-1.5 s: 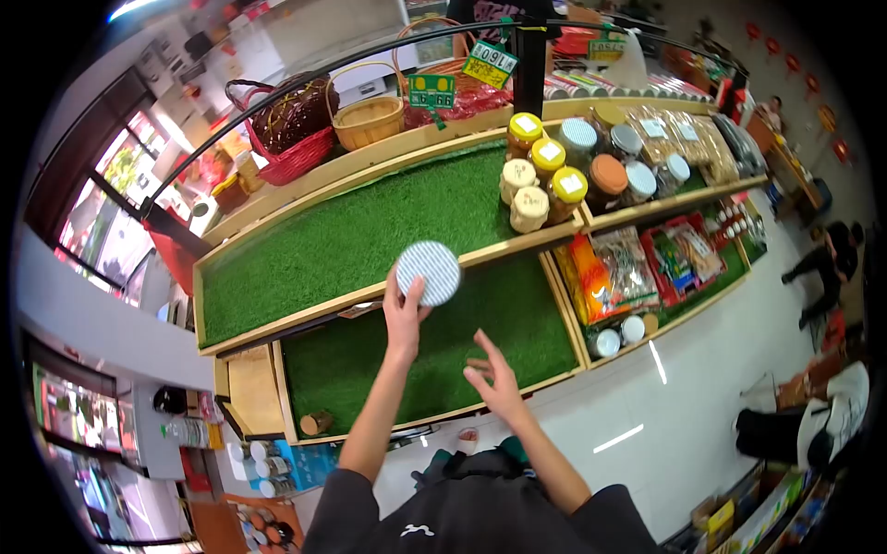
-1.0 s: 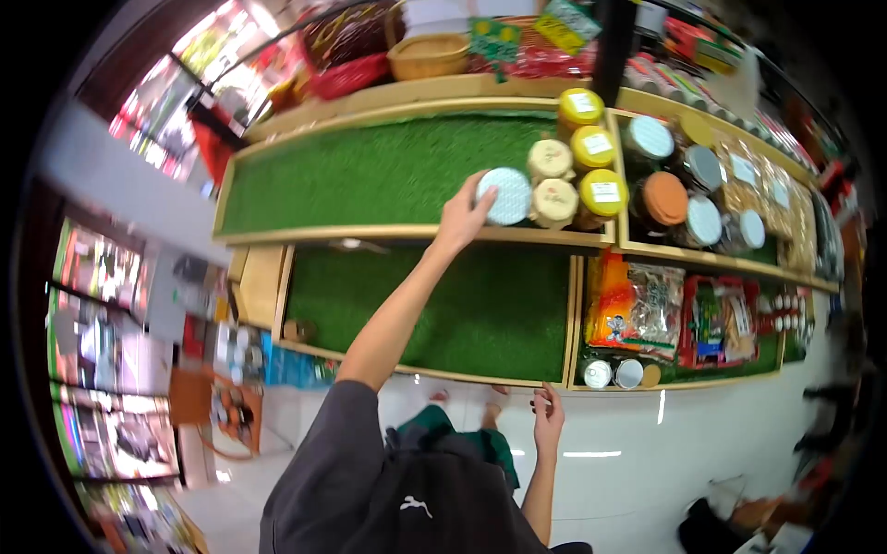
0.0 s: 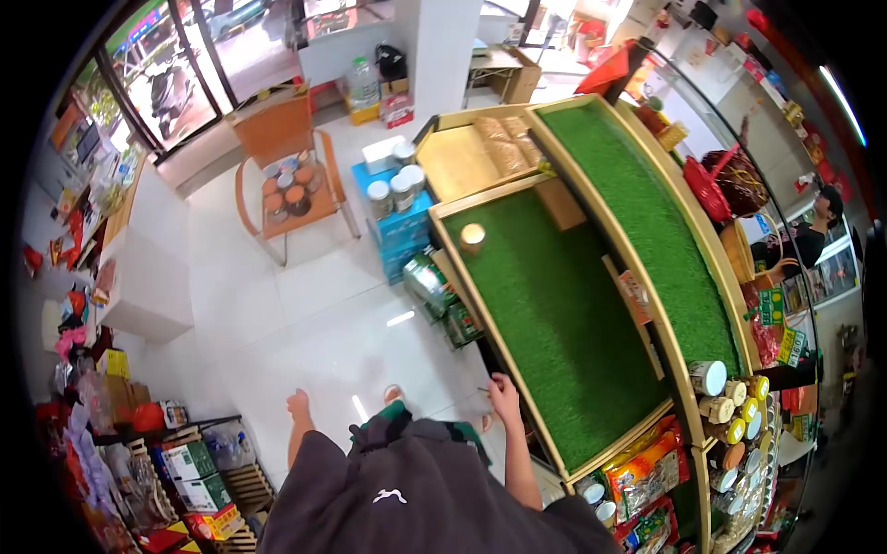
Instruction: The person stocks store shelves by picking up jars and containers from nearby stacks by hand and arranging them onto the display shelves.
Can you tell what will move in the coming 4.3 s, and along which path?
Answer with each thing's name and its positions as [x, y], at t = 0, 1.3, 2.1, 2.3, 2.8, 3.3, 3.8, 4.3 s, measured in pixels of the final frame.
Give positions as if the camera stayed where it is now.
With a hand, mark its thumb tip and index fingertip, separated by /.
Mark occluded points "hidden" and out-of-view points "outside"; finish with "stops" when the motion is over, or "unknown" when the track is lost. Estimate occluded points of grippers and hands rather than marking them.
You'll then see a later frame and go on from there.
large jar with checkered lid: [412, 179] [412, 179] [415, 178] [422, 156] [406, 148] [415, 216] [424, 347] [474, 370]
left hand: [299, 388]/[294, 396] [338, 214]/[338, 218] [381, 162]/[383, 163] [387, 159]/[389, 161] [405, 144]/[421, 148] [416, 199]/[431, 208] [426, 334]/[442, 334] [477, 357]/[482, 357]
right hand: [489, 382]/[494, 375] [424, 204]/[431, 213] [402, 174]/[430, 180] [407, 155]/[436, 162] [411, 143]/[418, 156] [416, 223]/[428, 235] [419, 356]/[434, 371] [473, 379]/[480, 394]

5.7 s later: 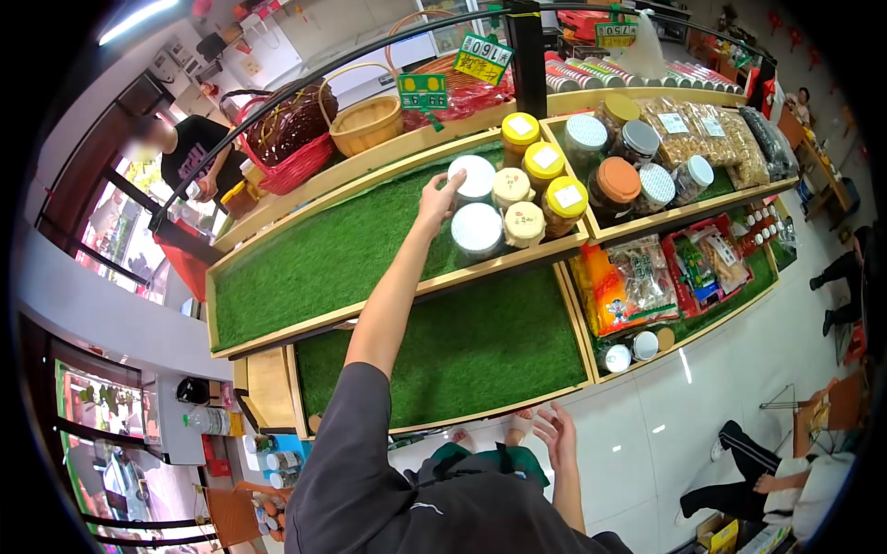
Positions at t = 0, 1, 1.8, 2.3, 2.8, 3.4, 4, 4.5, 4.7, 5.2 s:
small jar with pale blue lid: [280, 461] [280, 461] [280, 461] [280, 461] [281, 462] [281, 463] [296, 518] outside outside [428, 498]
left hand: [462, 173]/[452, 179] [378, 232]/[373, 208] outside [309, 506]/[300, 504] [274, 466]/[277, 463] [280, 473]/[275, 463] [287, 530]/[287, 508] outside outside [421, 513]/[426, 485]
right hand: [561, 412]/[552, 405] [509, 408]/[508, 403] [326, 489]/[332, 485] [294, 464]/[309, 466] [271, 455]/[284, 447] [272, 458]/[280, 450] [294, 513]/[304, 504] outside/[402, 550] outside/[416, 552] [416, 506]/[439, 489]

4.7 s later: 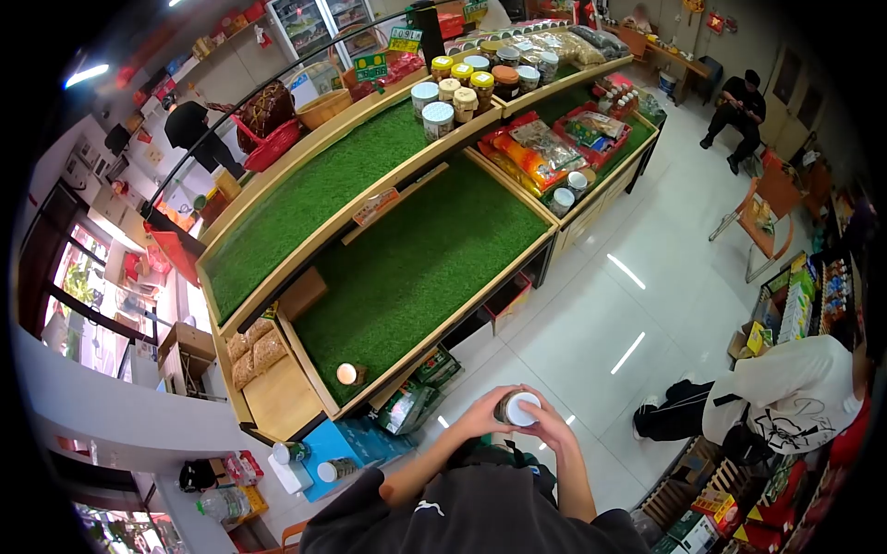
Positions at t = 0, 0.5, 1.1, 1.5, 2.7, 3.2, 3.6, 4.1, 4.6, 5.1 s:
small jar with pale blue lid: [518, 409] [496, 307] [419, 143] [414, 128] stops
left hand: [516, 428]/[520, 389] [502, 328]/[489, 294] [427, 155]/[406, 126] [429, 137]/[407, 120] [465, 302]/[449, 299] [491, 480]/[491, 482] [488, 494]/[492, 491] [402, 503]/[408, 501] [325, 478]/[326, 480] [337, 475]/[340, 470]
right hand: [523, 404]/[524, 388] [495, 300]/[502, 292] [423, 138]/[424, 126] [421, 121]/[424, 114] [472, 274]/[472, 280] [484, 330]/[488, 325] [391, 426]/[394, 422] [346, 445]/[365, 444] [320, 471]/[333, 458] [323, 473]/[330, 462]

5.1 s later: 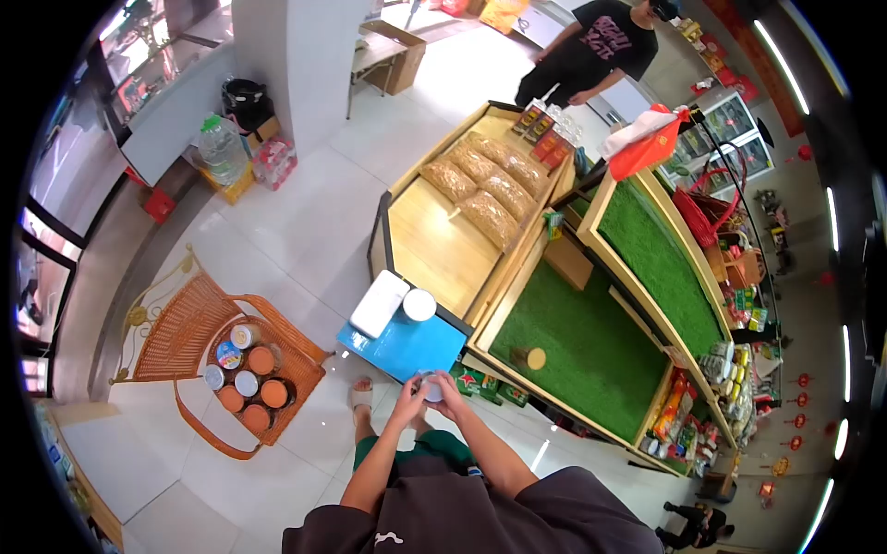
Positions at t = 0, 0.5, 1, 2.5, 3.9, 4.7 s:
small jar with pale blue lid: [432, 391] [455, 432] [529, 510] [761, 402] [752, 370] [748, 398]
left hand: [426, 387]/[419, 377] [452, 435]/[443, 414] [514, 515]/[519, 487] [734, 391]/[734, 372] [728, 348]/[725, 340] [531, 451]/[527, 447]
right hand: [431, 378]/[435, 370] [458, 429]/[461, 419] [523, 513]/[526, 501] [737, 395]/[742, 383] [735, 352]/[725, 346] [641, 403]/[640, 400]

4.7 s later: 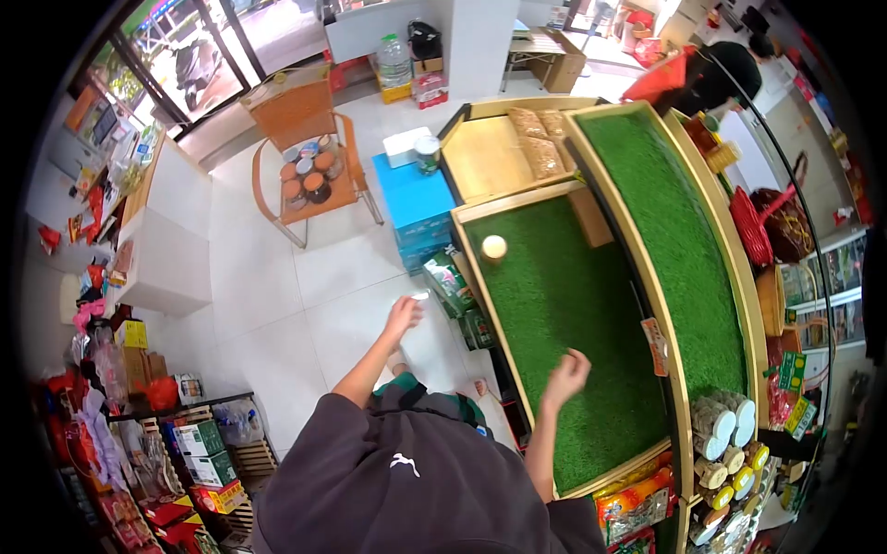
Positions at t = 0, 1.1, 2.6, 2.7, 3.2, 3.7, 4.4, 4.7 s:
clear jar with white lid: [427, 152] [427, 152] [430, 154] [429, 159] [415, 207] [411, 305] [471, 432] [561, 447]
left hand: [415, 298]/[419, 299] [311, 312]/[312, 317] [417, 150]/[422, 153] [415, 155]/[420, 159] [413, 198]/[414, 201] [417, 296]/[427, 300] [462, 430]/[503, 439] [553, 447]/[597, 443]
right hand: [571, 356]/[572, 351] [424, 265]/[428, 268] [433, 154]/[435, 165] [432, 161]/[432, 171] [416, 210]/[412, 219] [407, 317]/[402, 324] [455, 441]/[471, 453] [551, 453]/[577, 453]

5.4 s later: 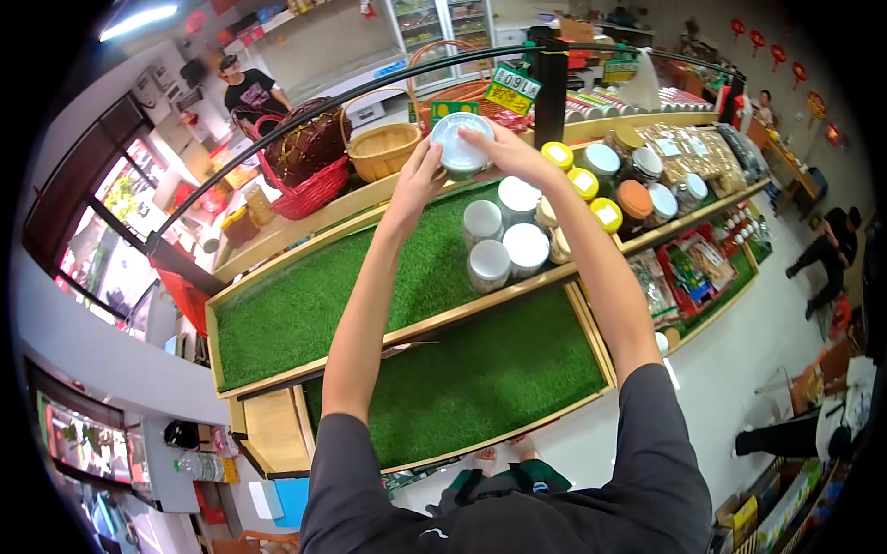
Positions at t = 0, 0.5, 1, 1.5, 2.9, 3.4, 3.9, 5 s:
clear jar with white lid: [462, 144] [479, 157] [473, 181] [473, 182] hidden hidden hidden hidden
small brown jar with gold lid: [342, 461] [342, 461] [342, 461] [342, 461] [342, 461] [342, 461] [336, 462] outside
left hand: [434, 145]/[443, 135] [474, 152]/[472, 150] [471, 175]/[467, 178] [432, 179]/[426, 178] outside outside outside outside/[313, 543]
right hand: [463, 129]/[456, 128] [477, 143]/[483, 146] [467, 169]/[476, 170] [472, 158]/[484, 156] [426, 506]/[431, 498] [333, 462]/[355, 444] [328, 462]/[335, 448] outside/[331, 549]

